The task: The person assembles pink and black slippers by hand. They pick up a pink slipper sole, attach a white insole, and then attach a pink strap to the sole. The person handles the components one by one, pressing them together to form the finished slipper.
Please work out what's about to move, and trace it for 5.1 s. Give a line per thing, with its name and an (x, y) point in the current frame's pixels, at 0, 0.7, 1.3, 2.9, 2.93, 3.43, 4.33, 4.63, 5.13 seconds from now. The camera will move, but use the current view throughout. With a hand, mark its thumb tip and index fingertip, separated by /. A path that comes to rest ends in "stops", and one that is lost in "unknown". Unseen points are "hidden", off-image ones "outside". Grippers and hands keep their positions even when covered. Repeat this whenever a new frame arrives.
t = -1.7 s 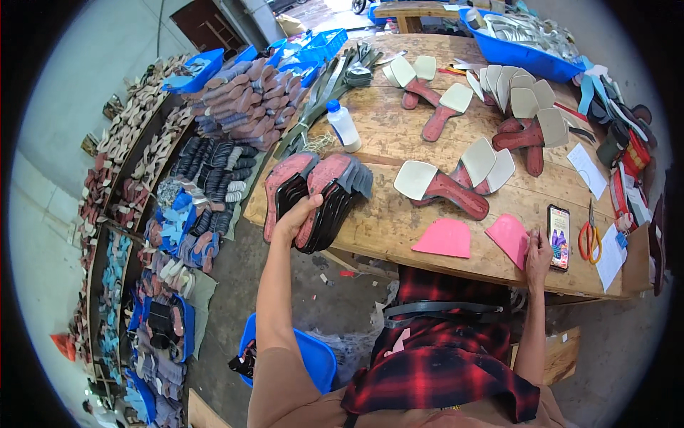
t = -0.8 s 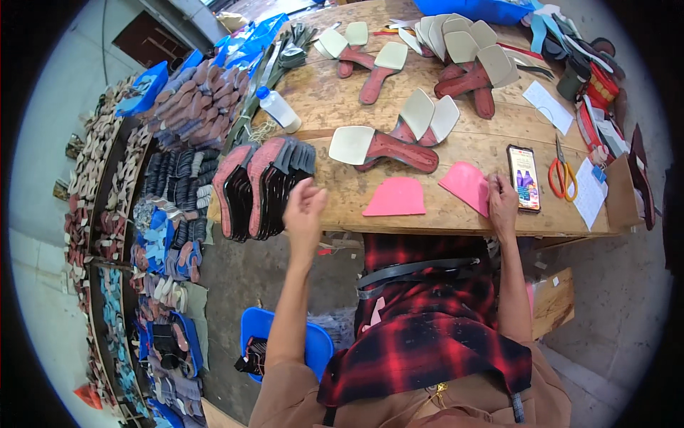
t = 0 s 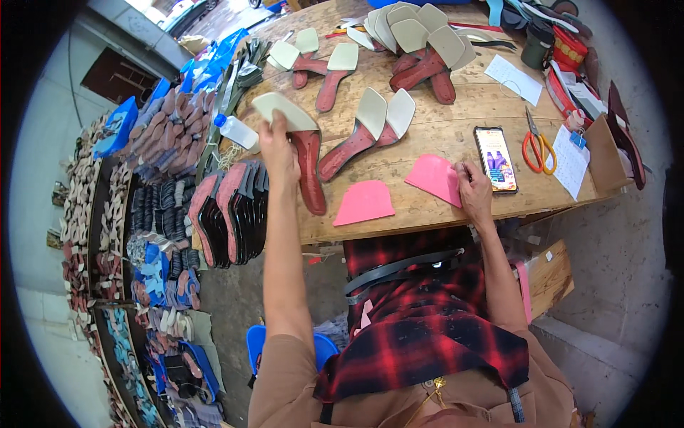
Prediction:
red sole with white toe pad: (299, 141) (345, 145) (383, 126) stops
red sole with white toe pad: (359, 137) (367, 135) (413, 113) stops
red sole with white toe pad: (388, 135) (389, 134) (432, 116) stops
bunch of black and grey straps: (404, 264) (404, 264) (404, 264) (582, 264) (579, 258) (543, 263) (548, 273) stops
bundle of pink straps: (525, 289) (525, 289) (525, 289) (525, 289) (525, 289) (525, 289) (519, 282) (489, 317) (487, 301)
clear plastic film strip: hidden hidden hidden hidden hidden hidden (527, 262) (514, 261) (492, 281)
left hand: (281, 113)/(283, 107) (355, 165)/(340, 128) (395, 146)/(373, 105) (566, 251)/(574, 237) (563, 248)/(570, 231) (489, 264)/(483, 257) (494, 271)/(490, 274) (507, 270)/(511, 282) (472, 298)/(466, 288)
right hand: (459, 166)/(458, 169) (458, 169)/(457, 171) (461, 162)/(458, 167) (617, 298)/(622, 295) (610, 295)/(615, 291) (551, 287)/(563, 281) (512, 299)/(515, 297) (493, 332)/(494, 335) (493, 280)/(494, 264)

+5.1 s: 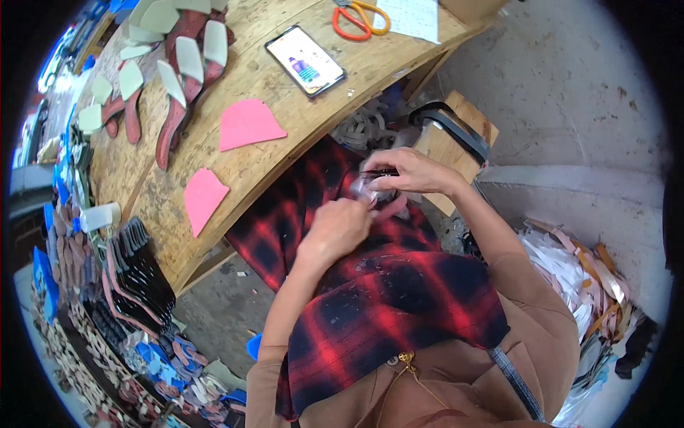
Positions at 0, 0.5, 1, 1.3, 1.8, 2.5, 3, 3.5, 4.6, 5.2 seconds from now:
bundle of pink straps: (387, 209) (330, 224) (301, 216) (305, 227) (316, 212) (340, 191) (356, 187) (359, 204) (251, 276) (272, 244)
clear plastic film strip: (374, 187) (396, 157) (429, 142) hidden hidden hidden hidden hidden hidden hidden
clear plastic film strip: hidden hidden hidden (344, 215) (409, 183) (449, 164) (449, 164) (449, 164) hidden hidden
small black thread snips: hidden hidden (329, 204) (336, 184) (309, 207) (277, 235) (280, 189) (301, 218) hidden hidden
left hand: (370, 213)/(359, 206) (300, 237)/(293, 208) (300, 235)/(290, 203) (290, 248)/(287, 214) (258, 267)/(253, 249) (258, 236)/(254, 221) (275, 209)/(273, 199) (311, 244)/(311, 237) (214, 309)/(207, 296) (264, 285)/(268, 279)
right hand: (378, 183)/(370, 165) (499, 71)/(495, 81) (330, 218)/(319, 183) (333, 195)/(336, 196) (478, 165)/(479, 160) (280, 243)/(280, 227) (282, 205)/(281, 188) (309, 219)/(319, 201) (243, 236)/(231, 228) (261, 276)/(271, 272)

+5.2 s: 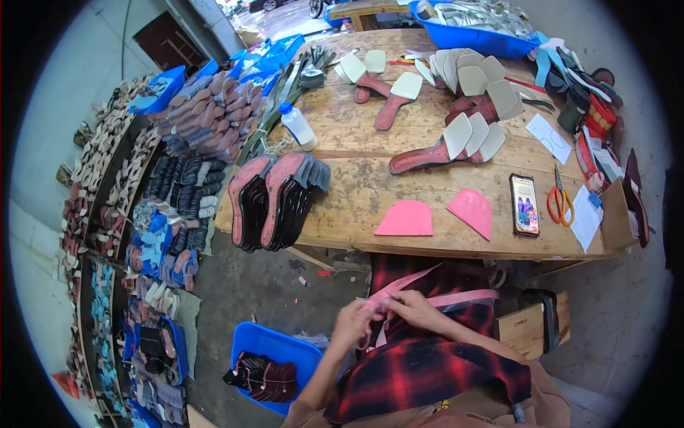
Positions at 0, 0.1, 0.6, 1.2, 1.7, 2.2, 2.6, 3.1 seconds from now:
bundle of pink straps: (411, 291) (415, 291) (420, 291) (423, 289) (423, 287) (422, 292) (425, 301) (426, 298)
left hand: (369, 309)/(373, 308) (382, 310)/(386, 304) (393, 308)/(398, 300) (387, 301)/(394, 294) (381, 295)/(389, 297) (338, 289)/(344, 294) (345, 292)/(339, 288) (373, 311)/(364, 302)
right hand: (386, 302)/(388, 306) (384, 302)/(391, 311) (391, 297)/(397, 309) (397, 293)/(398, 304) (396, 298)/(397, 303) (520, 262)/(516, 264) (576, 260)/(567, 255) (611, 275)/(607, 269)

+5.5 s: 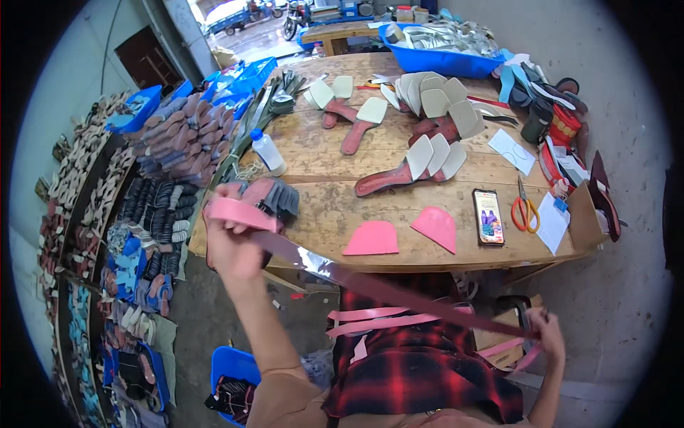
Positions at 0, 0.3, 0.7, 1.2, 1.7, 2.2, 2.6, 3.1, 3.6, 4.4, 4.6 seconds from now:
long pink strap with maroon face: (369, 285) (359, 225) (403, 258) (407, 268) (423, 269) (456, 262) (502, 343) (433, 313) (394, 302) (475, 355) (439, 337)
long clear backing film: hidden hidden hidden hidden hidden (341, 287) (295, 337) (280, 357) (383, 301) (301, 376) (292, 356)
small black thread snips: hidden (469, 277) (436, 256) (433, 276) (432, 268) (425, 284) (420, 294) (415, 305) (407, 301) hidden hidden
left hand: (220, 193)/(227, 199) (367, 227)/(380, 238) (413, 272)/(417, 284) (387, 238)/(409, 249) (410, 261)/(422, 262) (291, 294)/(292, 295) (191, 300)/(196, 297) (201, 370)/(205, 371) (377, 314)/(370, 297) (215, 367)/(219, 371) (239, 379)/(242, 380)
right hand: (533, 318)/(529, 316) (457, 274)/(446, 275) (417, 261)/(417, 266) (414, 283)/(421, 281) (416, 269)/(424, 257) (534, 240)/(530, 247) (622, 289)/(619, 296) (410, 315)/(411, 297) (404, 302)/(406, 290) (579, 317)/(582, 315) (507, 302)/(507, 293)

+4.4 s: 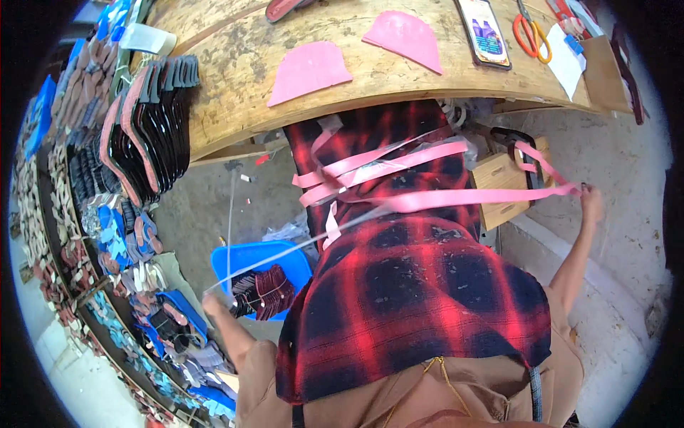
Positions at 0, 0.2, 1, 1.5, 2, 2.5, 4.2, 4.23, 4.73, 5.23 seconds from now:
red sole with white toe pad: (286, 6) (286, 6) (286, 6) (286, 6) (286, 6) (286, 6) (286, 6) (286, 6) (286, 6) outside
long pink strap with maroon face: (470, 197) (433, 185) (430, 161) (466, 152) (266, 202) (315, 219) (439, 124) (437, 125) (469, 93) (457, 117)
long clear backing film: (289, 250) (273, 232) (361, 157) (236, 231) hidden hidden hidden hidden hidden hidden
small black thread snips: hidden hidden (428, 142) (396, 154) (347, 173) hidden hidden hidden (487, 99) (475, 113)
left hand: (207, 286)/(212, 288) (233, 283)/(237, 283) (337, 166)/(335, 171) (188, 259)/(197, 262) (133, 202)/(142, 156) (110, 270)/(110, 261) (437, 117)/(437, 123) (436, 119)/(436, 124) outside outside
right hand: (585, 184)/(587, 183) (515, 147)/(513, 135) (403, 156)/(408, 166) (523, 121)/(509, 127) (316, 204)/(326, 213) (529, 148)/(533, 155) (446, 111)/(444, 112) (446, 117)/(444, 117) (470, 97)/(463, 100) (458, 109)/(451, 109)

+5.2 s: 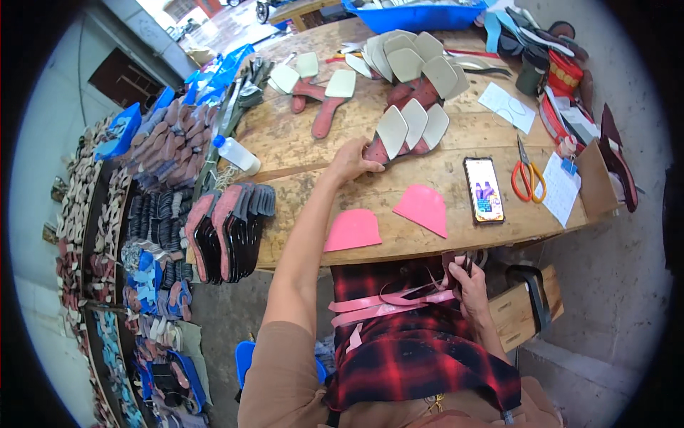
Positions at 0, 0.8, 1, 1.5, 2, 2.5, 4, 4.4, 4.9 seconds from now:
red sole with white toe pad: (375, 151) (390, 229) (409, 258) (414, 263) (443, 240) (392, 277) (411, 299) (404, 288) (416, 310)
long pink strap with maroon face: (453, 270) (452, 251) (438, 253) (436, 254) (468, 252) (425, 291) (425, 270) (438, 258) (420, 269)
small black thread snips: (467, 265) (483, 248) (460, 241) (457, 245) hidden hidden (456, 247) (476, 251) (482, 250)
left hand: (381, 171)/(371, 146) (396, 219)/(400, 225) (413, 246)/(427, 249) (423, 258)/(432, 257) (415, 244)/(408, 217) (407, 285)/(404, 295) (424, 319)/(430, 287) (425, 304)/(420, 267) (400, 308)/(405, 309)
right hand: (454, 264)/(449, 264) (456, 246)/(451, 244) (442, 239)/(436, 240) (440, 240)/(437, 244) (456, 225)/(458, 226) (445, 267)/(442, 277) (445, 238)/(427, 247) (467, 239)/(451, 252) (474, 242)/(459, 259)

